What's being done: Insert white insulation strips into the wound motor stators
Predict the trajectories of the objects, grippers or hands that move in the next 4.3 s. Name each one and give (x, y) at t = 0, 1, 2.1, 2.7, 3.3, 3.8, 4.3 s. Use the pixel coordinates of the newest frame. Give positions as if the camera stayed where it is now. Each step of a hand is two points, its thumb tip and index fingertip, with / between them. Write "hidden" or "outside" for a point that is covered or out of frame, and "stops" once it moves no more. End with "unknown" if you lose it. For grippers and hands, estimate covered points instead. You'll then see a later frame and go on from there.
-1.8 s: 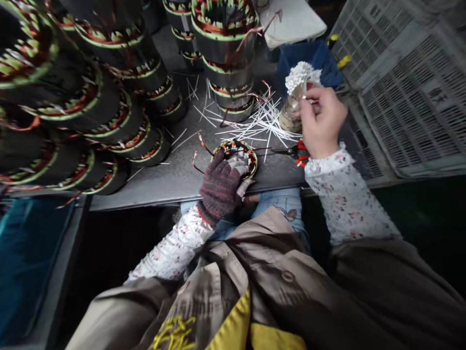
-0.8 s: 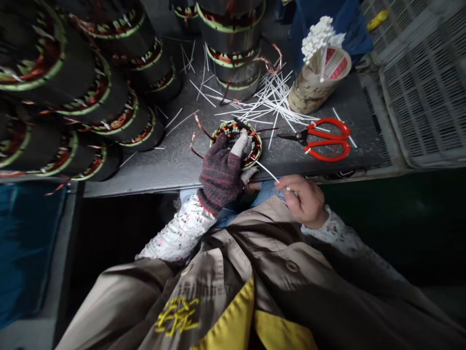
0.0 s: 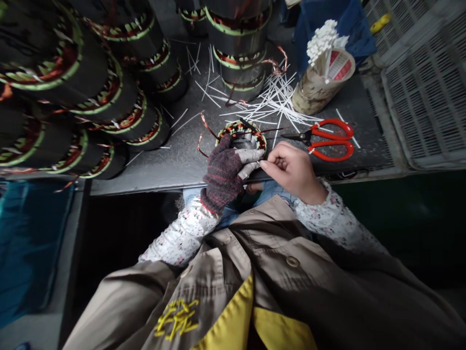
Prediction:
wound motor stator: (242, 145) (254, 146) (247, 146) stops
white plastic strip: (262, 161) hidden (297, 102) stops
white plastic strip: hidden hidden hidden (270, 158) (268, 160) (262, 161) (272, 169)
left hand: (257, 160)/(262, 156) (254, 174)/(265, 158) (260, 168)/(255, 158) (260, 165)/(255, 129) (261, 158)/(260, 132) (259, 160)/(264, 153) (258, 161)/(257, 157)
right hand: (258, 162)/(267, 170) (260, 165)/(263, 159) unknown

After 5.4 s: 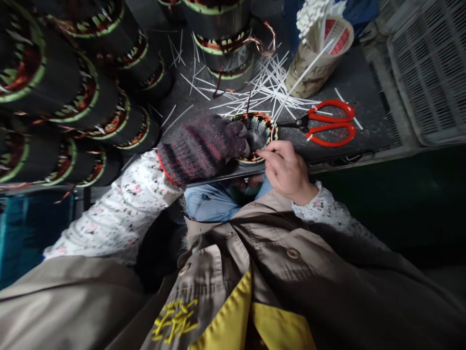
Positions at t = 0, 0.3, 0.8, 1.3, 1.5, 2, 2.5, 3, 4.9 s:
wound motor stator: (252, 138) (253, 138) (242, 137) (242, 135) (243, 135) (239, 135) (240, 136) (238, 136) (244, 139)
white plastic strip: (303, 77) (302, 76) (287, 89) (276, 99) (278, 94) (282, 84) (284, 79) (278, 81) hidden
white plastic strip: hidden hidden (323, 78) (273, 171) (270, 163) (260, 154) (262, 152) (268, 151) (260, 145)
left hand: (251, 134)/(240, 136) (251, 168)/(254, 158) (256, 161)/(250, 153) (258, 157)/(253, 132) (259, 159)/(254, 128) (255, 152)/(258, 145) (256, 157)/(258, 148) (256, 149)/(260, 140) (253, 153)/(248, 125)
right hand: (266, 164)/(253, 158) (311, 76)/(315, 80) (314, 85)/(315, 85) (292, 192)/(288, 198) (281, 171)/(275, 179) (269, 154)/(265, 165) (258, 153)/(268, 163) (296, 147)/(290, 165) (302, 98)/(275, 128)

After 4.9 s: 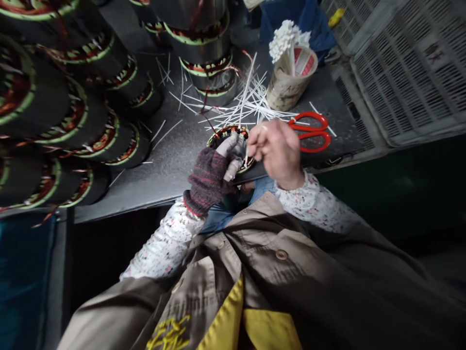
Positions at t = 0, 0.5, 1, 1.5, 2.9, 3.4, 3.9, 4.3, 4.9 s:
wound motor stator: (232, 151) (230, 154) (228, 154) (226, 153) (171, 113) stops
wound motor stator: (193, 12) (193, 12) (193, 12) (193, 12) outside (214, 92) (228, 149) stops
red-handled scissors: (306, 132) (297, 146) (286, 155) (285, 169) (300, 124) (304, 134) (293, 132) stops
white plastic strip: hidden (283, 124) (279, 124) (294, 118) hidden hidden hidden hidden hidden
white plastic strip: (246, 156) (269, 183) (263, 185) (262, 183) hidden hidden hidden hidden hidden
white plastic strip: hidden hidden hidden hidden hidden hidden (294, 48) (258, 173) (262, 174)
left hand: (240, 163)/(235, 137) (250, 179)/(236, 165) (245, 179)/(232, 165) (245, 178)/(230, 168) (208, 16)/(190, 2) unknown
right hand: (278, 115)/(258, 140) (292, 142)/(284, 123) (274, 150)/(268, 135) (277, 166)/(267, 153) (291, 136)/(288, 135) (294, 118)/(292, 121) (291, 45)/(291, 52) (278, 188)/(266, 189) (278, 184)/(272, 192)

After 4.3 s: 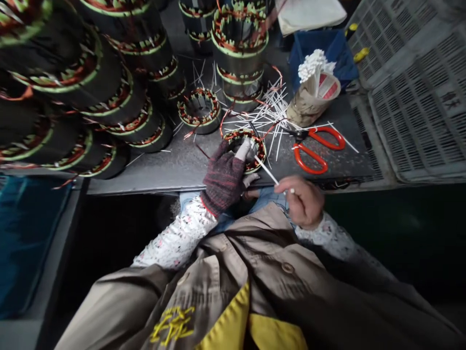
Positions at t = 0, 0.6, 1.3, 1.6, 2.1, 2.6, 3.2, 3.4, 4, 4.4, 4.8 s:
wound motor stator: (244, 154) (242, 152) (242, 152) (242, 152) (242, 152) (243, 150) (255, 154) (252, 154) (254, 157) (249, 158) (247, 158)
white plastic strip: (272, 177) (274, 179) (263, 161) (259, 165) (257, 166) (272, 164) (298, 153) (306, 150) (302, 151) (298, 129) (297, 126)
left hand: (260, 173)/(251, 141) (259, 172)/(251, 139) (252, 162)/(255, 144) (254, 163)/(258, 158) (255, 166)/(260, 158) (256, 167)/(258, 152) (264, 178)/(266, 154) (250, 175)/(252, 168) (254, 178)/(253, 175) (265, 177)/(257, 174) (266, 175)/(257, 174)
right hand: (288, 193)/(276, 193) (288, 191)/(280, 198) (264, 162)/(262, 170) (261, 164)/(262, 174) (260, 165)/(263, 175) (278, 171)/(275, 183) (271, 156)/(268, 161) (256, 176)/(259, 174) (307, 95)/(318, 98) (314, 76)/(319, 80) (308, 77)/(315, 76)

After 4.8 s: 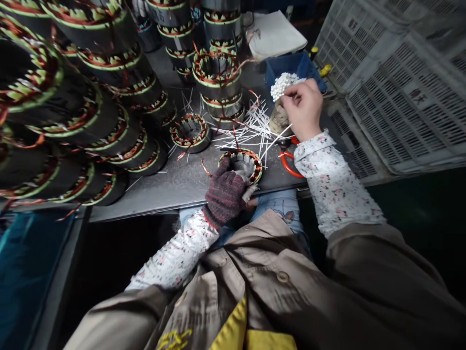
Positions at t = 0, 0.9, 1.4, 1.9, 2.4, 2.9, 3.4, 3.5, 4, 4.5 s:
wound motor stator: (240, 170) (242, 170) (241, 170) (240, 169) (243, 171) (250, 168) (252, 168) (252, 168) (245, 169) (246, 169)
white plastic strip: (277, 139) (278, 139) (279, 140) (279, 138) (284, 138) (284, 126) (282, 129) (283, 127) (273, 122) (263, 118)
white plastic strip: (282, 95) (272, 199) (259, 186) (254, 183) (274, 187) (290, 148) (291, 154) (286, 158) (282, 140) (280, 137)
white plastic strip: hidden hidden hidden hidden hidden hidden hidden hidden (281, 97) (277, 167)
left hand: (256, 186)/(248, 185) (256, 187)/(255, 162) (251, 182)/(260, 171) (253, 185)/(258, 179) (256, 188)/(253, 185) (244, 183)/(246, 177) (258, 192)/(253, 186) (258, 192)/(250, 189) (260, 186)/(254, 182) (261, 188)/(254, 182)
right hand: (281, 96)/(287, 96) (289, 219)/(284, 223) (263, 186)/(260, 194) (256, 189)/(266, 200) (289, 182)/(294, 199) (267, 186)/(260, 182) (286, 108)/(290, 109) (280, 103)/(285, 103) (279, 99)/(280, 103) (288, 189)/(278, 186)

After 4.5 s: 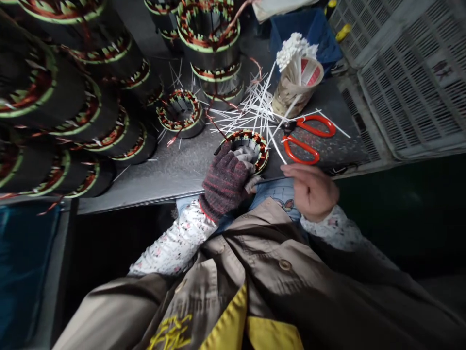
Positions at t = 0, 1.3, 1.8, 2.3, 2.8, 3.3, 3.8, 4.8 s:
red-handled scissors: (301, 133) (301, 133) (301, 133) (301, 133) (301, 133) (301, 133) (301, 133) (291, 167)
white plastic strip: (284, 118) (290, 114) (290, 112) (290, 113) (289, 113) (290, 114) (279, 94) hidden
white plastic strip: (280, 154) (287, 184) (278, 191) (267, 183) (259, 174) (276, 156) (304, 126) (294, 141)
left hand: (260, 177)/(253, 171) (260, 175)/(258, 147) (261, 175)/(256, 147) (254, 172)/(260, 152) (257, 173)/(262, 163) (258, 173)/(259, 164) (262, 182)/(251, 180) (260, 191)/(248, 176)
right hand: (291, 178)/(280, 176) (280, 183)/(278, 186) (277, 193)/(285, 206) (268, 167)/(261, 171) (262, 170)/(268, 181) unknown

